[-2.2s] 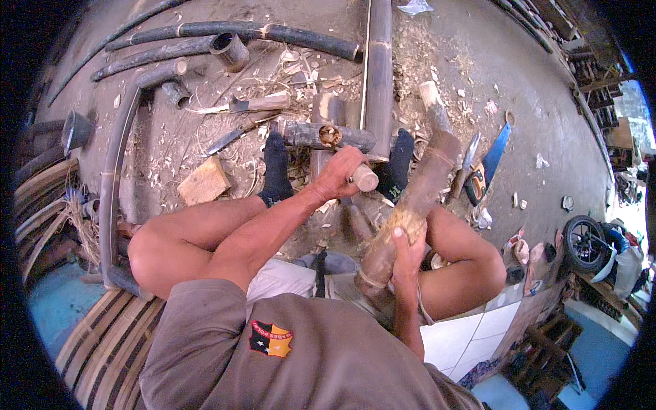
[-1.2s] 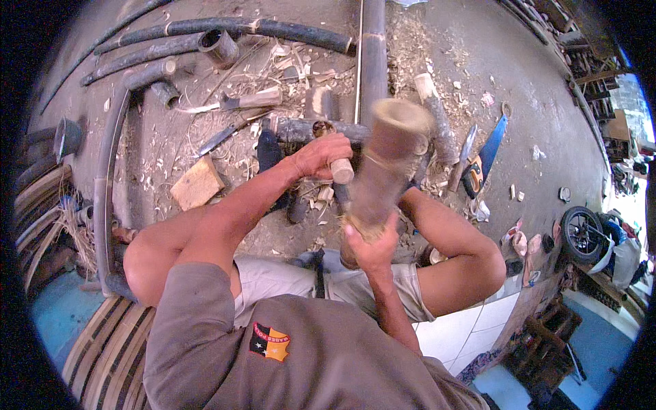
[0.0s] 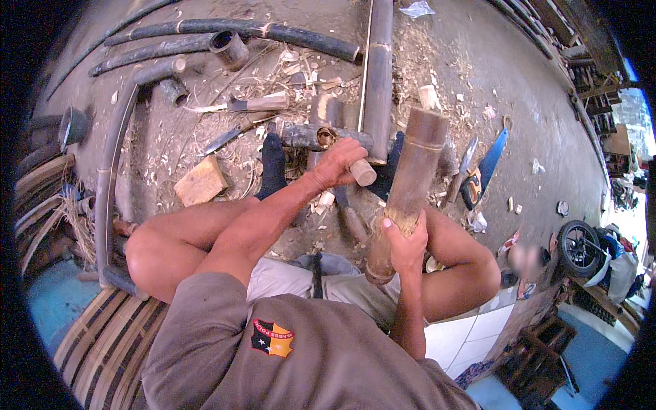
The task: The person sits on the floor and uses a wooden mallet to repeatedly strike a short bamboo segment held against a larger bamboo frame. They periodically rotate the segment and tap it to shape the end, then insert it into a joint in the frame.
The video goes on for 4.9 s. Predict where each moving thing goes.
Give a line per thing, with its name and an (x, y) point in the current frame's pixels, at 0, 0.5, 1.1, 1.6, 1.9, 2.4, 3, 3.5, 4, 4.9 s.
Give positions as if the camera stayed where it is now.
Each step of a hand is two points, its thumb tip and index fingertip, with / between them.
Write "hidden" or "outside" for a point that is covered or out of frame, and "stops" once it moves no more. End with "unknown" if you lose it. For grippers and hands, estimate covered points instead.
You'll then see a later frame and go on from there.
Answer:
thick bamboo mallet: (409, 193) (399, 185) (413, 134) (436, 176) (425, 169) (398, 163) (510, 193) (581, 238) (453, 209) (422, 220)
wooden-handled chisel: (353, 164) (346, 161) (341, 121) (360, 160) (355, 140) (348, 137) (282, 95) (279, 122) stops
long dark bamboo pole with tan rings: (236, 28) (236, 28) (236, 28) (236, 28) (236, 28) (236, 28) (236, 28) (236, 28) (236, 28) (223, 18)
left hand: (361, 174)/(362, 159) (358, 169)/(358, 154) (360, 131)/(356, 116) (371, 172)/(369, 158) (370, 155)/(362, 140) (368, 153)/(362, 139) (303, 103)/(294, 88) (320, 152)/(320, 138) (322, 144)/(324, 136) (350, 46)/(336, 41)
right hand: (383, 220)/(407, 202) (363, 223)/(391, 202) (383, 171)/(401, 155) (408, 199)/(431, 186) (381, 198)/(408, 178) (376, 196)/(395, 179) (485, 230)/(501, 217) (560, 240)/(570, 229) (446, 187)/(450, 180) (403, 181)/(401, 181)

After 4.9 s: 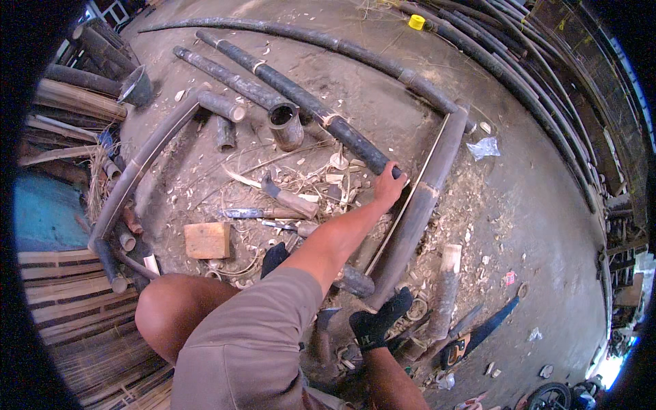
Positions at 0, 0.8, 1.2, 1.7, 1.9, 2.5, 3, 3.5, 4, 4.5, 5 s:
long dark bamboo pole with tan rings: (297, 94) (193, 141) (210, 195) (216, 168) (231, 173) (373, 198) (434, 282) (427, 258) (425, 179) (309, 97) (311, 126)
left hand: (407, 175)/(396, 163) (342, 248)/(314, 208) (246, 199)/(270, 214) (237, 213)/(266, 217) (234, 215)/(267, 201) (368, 302)/(376, 249) (418, 318)/(420, 267) (401, 300)/(404, 251) (388, 293)/(381, 236) (332, 198)/(344, 199) (357, 181)/(374, 199)
right hand: (394, 324)/(394, 320) (356, 263)/(382, 237) (276, 339)/(310, 319) (294, 328)/(327, 314) (306, 310)/(341, 297) (349, 321)/(382, 308) unknown

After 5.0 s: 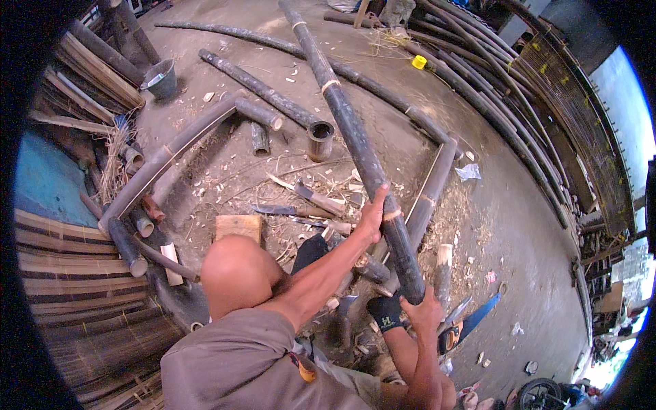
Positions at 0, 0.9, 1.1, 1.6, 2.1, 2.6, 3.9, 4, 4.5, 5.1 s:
short carving knife with thick brown handle: (344, 323) (344, 323) (344, 323) (345, 317) (353, 292) (339, 283) (373, 267) (358, 279) (341, 277) (348, 247)
left hand: (385, 185)/(392, 200) (372, 188)/(364, 191) (359, 224)/(344, 221) (362, 237)/(347, 234) (343, 270)/(356, 244) (350, 270)/(351, 245) (356, 262)/(353, 247) (346, 264)/(348, 244) (336, 258)/(351, 242) (350, 250)/(350, 241)
right hand: (401, 299)/(425, 287) (413, 198)/(426, 185) (408, 199)/(423, 192) (330, 327)/(348, 326) (348, 284)/(351, 282) (334, 274)/(338, 275) (365, 282)/(367, 275) (352, 295)/(355, 282) (328, 272)/(331, 274) (359, 241)/(354, 243)

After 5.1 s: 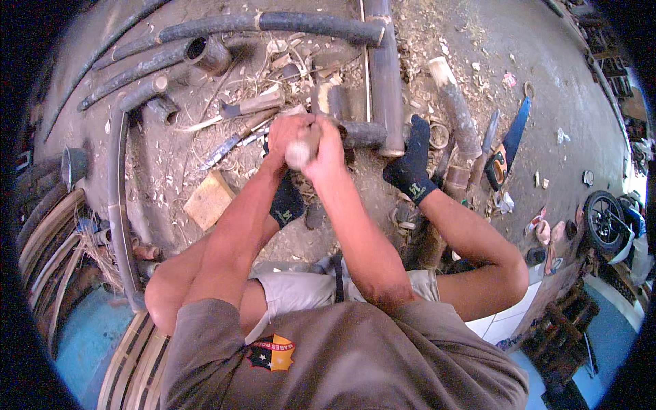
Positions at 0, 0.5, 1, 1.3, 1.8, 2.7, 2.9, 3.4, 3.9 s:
short carving knife with thick brown handle: (305, 138) (349, 166) (367, 149) (366, 132) (320, 174) (367, 136) (349, 141) (382, 113) (328, 48)
left hand: (322, 132)/(317, 121) (342, 146)/(313, 123) (340, 136)/(316, 128) (334, 137)/(314, 123) (311, 150)/(302, 129) (347, 143)/(312, 125) (331, 153)/(313, 124) (371, 90)/(361, 79) (316, 64)/(345, 78)
right hand: (320, 119)/(315, 125) (338, 170)/(345, 168) (363, 164)/(363, 156) (362, 151)/(358, 141) (308, 157)/(309, 162) (361, 152)/(367, 143) (348, 159)/(358, 148) (381, 127)/(374, 95) (315, 55)/(315, 50)

